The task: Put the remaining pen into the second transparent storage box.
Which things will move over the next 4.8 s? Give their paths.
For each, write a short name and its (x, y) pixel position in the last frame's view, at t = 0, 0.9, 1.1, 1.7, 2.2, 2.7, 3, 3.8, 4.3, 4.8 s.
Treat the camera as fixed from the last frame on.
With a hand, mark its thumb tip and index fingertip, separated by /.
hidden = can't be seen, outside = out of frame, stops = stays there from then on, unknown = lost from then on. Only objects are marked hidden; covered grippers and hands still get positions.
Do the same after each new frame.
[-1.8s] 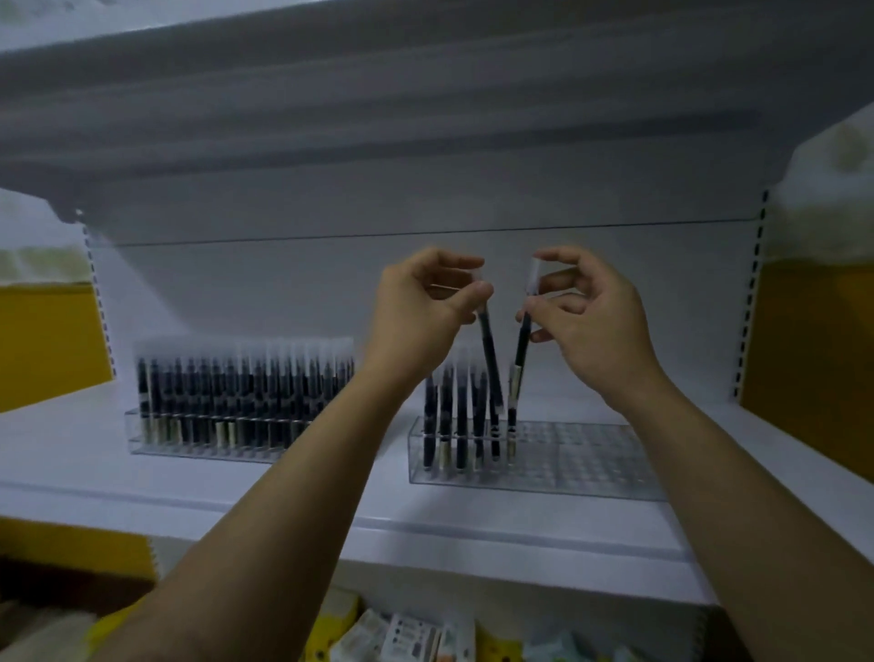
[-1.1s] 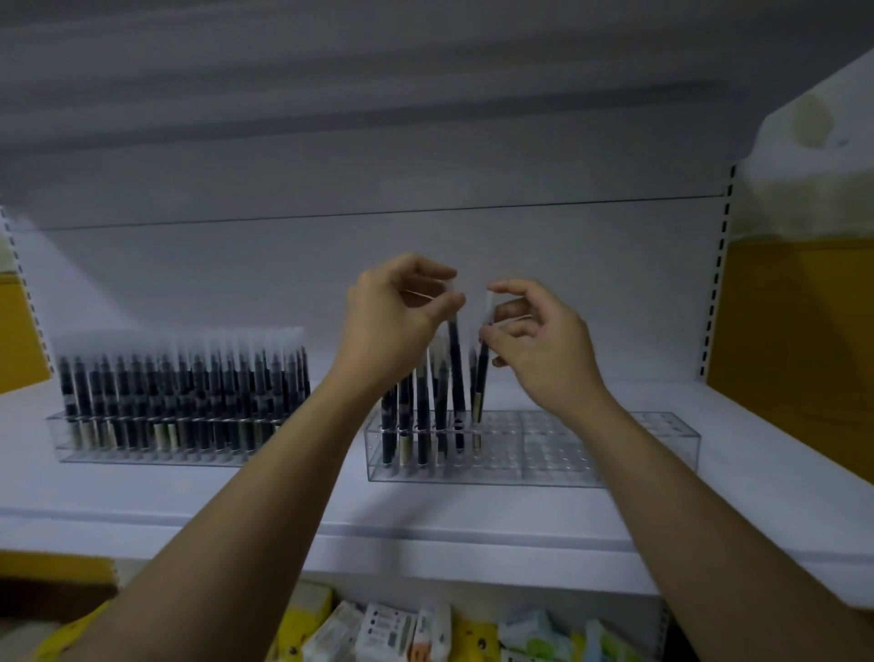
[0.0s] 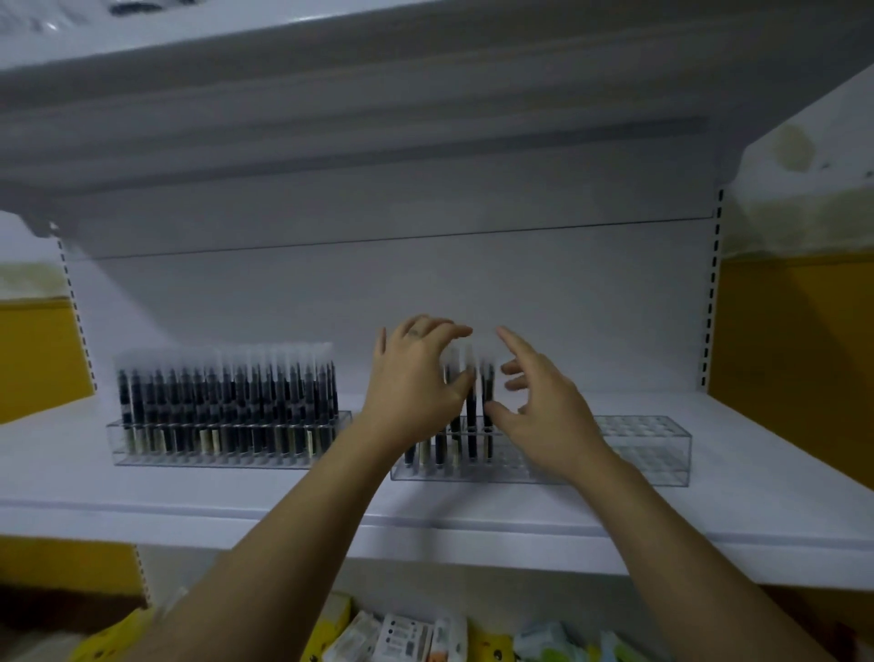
left hand: (473, 366)/(470, 324) outside outside outside outside outside outside outside outside outside
right hand: (483, 396)/(497, 322) outside outside outside outside outside outside outside outside outside

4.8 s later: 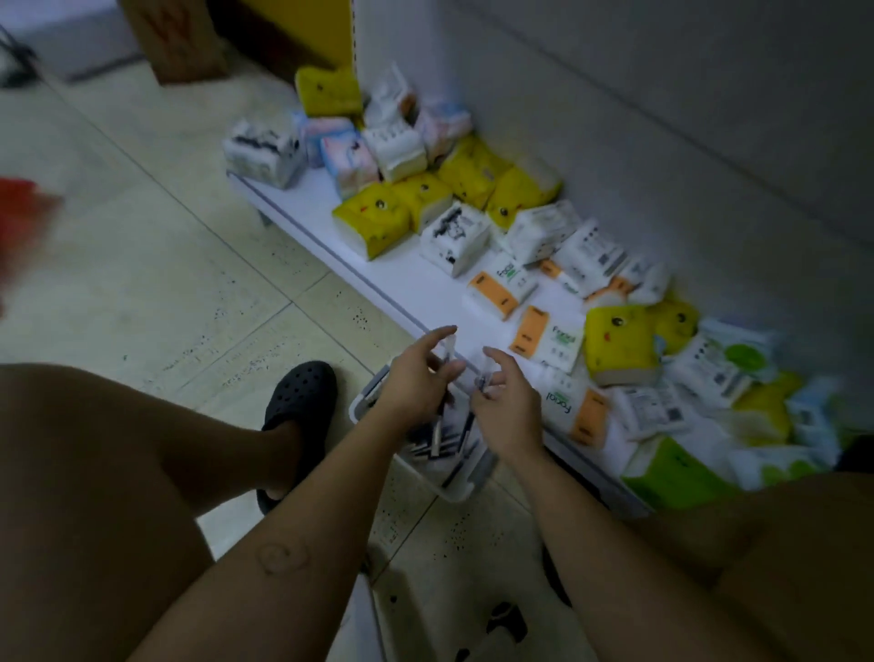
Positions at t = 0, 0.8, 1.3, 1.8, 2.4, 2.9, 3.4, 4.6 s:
black pen with clear cap: (441, 399) (797, 291) hidden hidden hidden hidden hidden hidden
black pen with clear cap: (474, 407) (848, 345) hidden hidden hidden hidden hidden hidden
left hand: (459, 357)/(456, 325) outside unknown
right hand: (476, 386)/(483, 346) (859, 257)/outside unknown

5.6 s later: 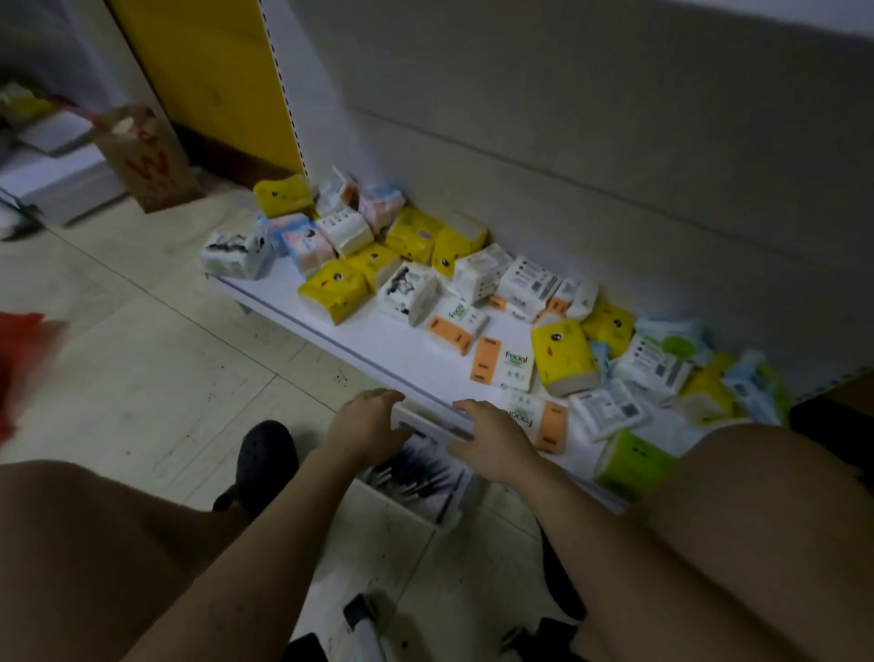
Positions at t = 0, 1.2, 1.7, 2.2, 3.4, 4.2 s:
black pen with clear cap: hidden hidden hidden (394, 457) (465, 434) (777, 150)
black pen with clear cap: hidden hidden hidden (426, 464) (486, 437) outside
left hand: (413, 425)/(402, 390) (397, 456)/(385, 445) (399, 458)/(394, 451) (398, 460)/(387, 426) (459, 390)/(465, 375) outside
right hand: (442, 440)/(454, 398) (398, 452)/(390, 445) (414, 453)/(411, 448) (414, 465)/(420, 453) (479, 409)/(488, 374) outside

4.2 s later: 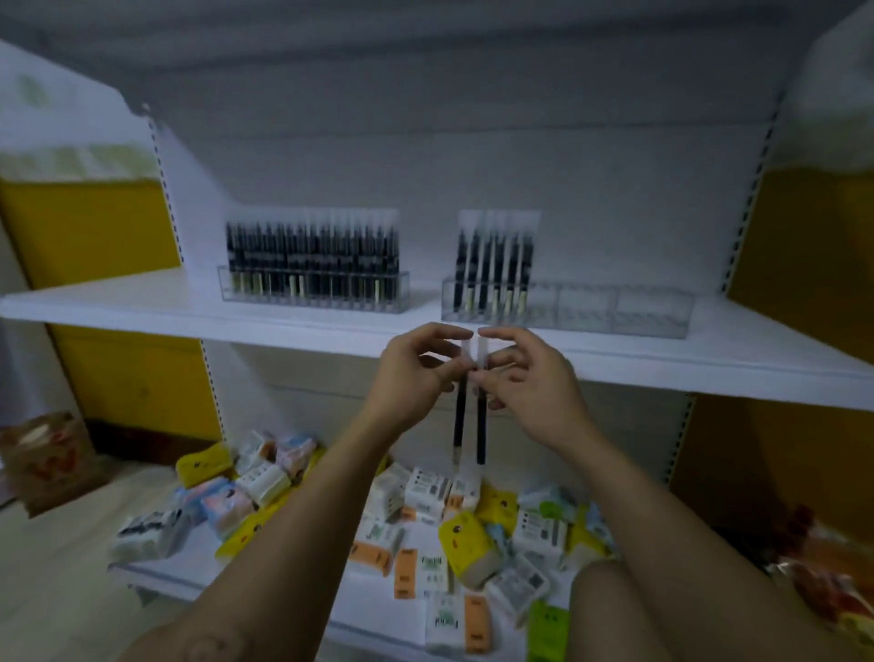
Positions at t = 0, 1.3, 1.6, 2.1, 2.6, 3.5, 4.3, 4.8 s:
black pen with clear cap: (460, 404) (542, 227) (539, 237) (539, 264) (539, 264) (539, 264) hidden hidden
black pen with clear cap: (482, 400) (569, 232) (550, 263) (553, 264) (554, 263) (554, 263) hidden hidden
left hand: (472, 358)/(474, 339) (560, 182)/(554, 164) (556, 191)/(550, 176) (558, 192)/(545, 214) (542, 189)/(543, 180) (344, 485)/(325, 437) outside/(324, 654) outside
right hand: (473, 372)/(478, 336) (575, 203)/(589, 175) (546, 243)/(547, 206) (553, 248)/(554, 200) (552, 249)/(571, 191) (349, 482)/(348, 425) outside/(375, 651) outside

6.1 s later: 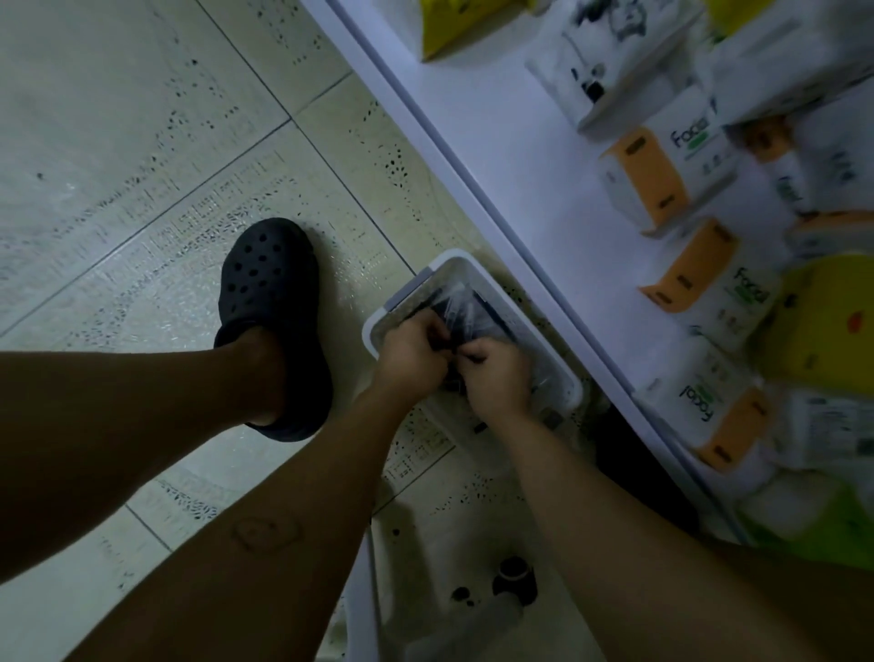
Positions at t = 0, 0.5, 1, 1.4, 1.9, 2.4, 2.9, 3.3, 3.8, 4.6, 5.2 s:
black pen with clear cap: hidden (472, 349) (660, 460) hidden hidden hidden hidden hidden hidden hidden hidden
black pen with clear cap: hidden (509, 400) (660, 486) outside hidden hidden hidden hidden hidden hidden hidden
left hand: (442, 353)/(445, 339) (473, 387)/(471, 366) (708, 454)/(678, 446) unknown
right hand: (455, 357)/(452, 359) (507, 413)/(499, 415) (699, 458)/(682, 482) outside unknown

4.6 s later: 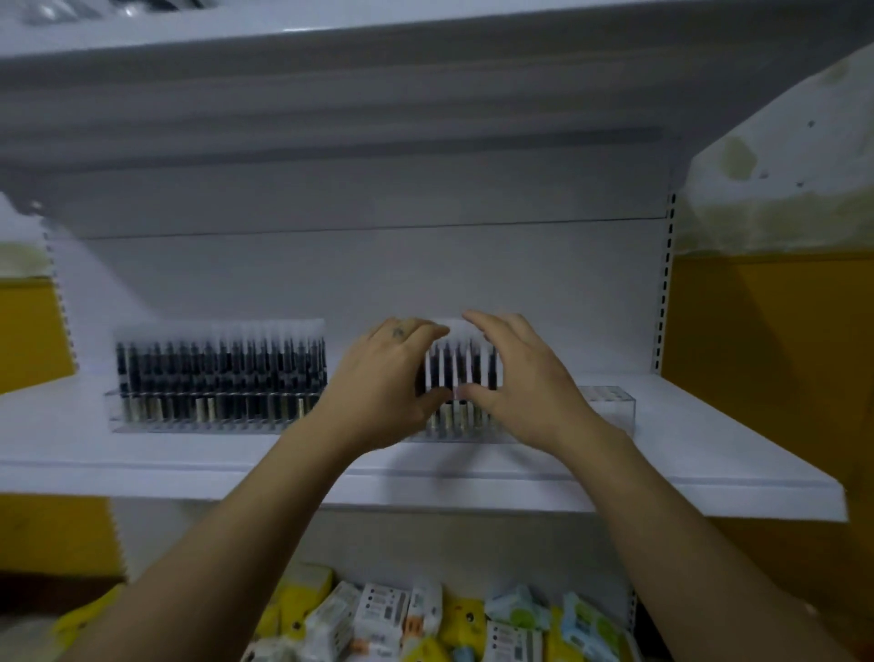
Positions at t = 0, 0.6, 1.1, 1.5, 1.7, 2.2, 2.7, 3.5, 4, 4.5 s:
left hand: (455, 387)/(451, 319) (309, 648)/(293, 564) outside outside outside outside outside outside outside outside
right hand: (457, 381)/(464, 304) (307, 636)/(307, 549) outside outside outside outside outside outside outside outside

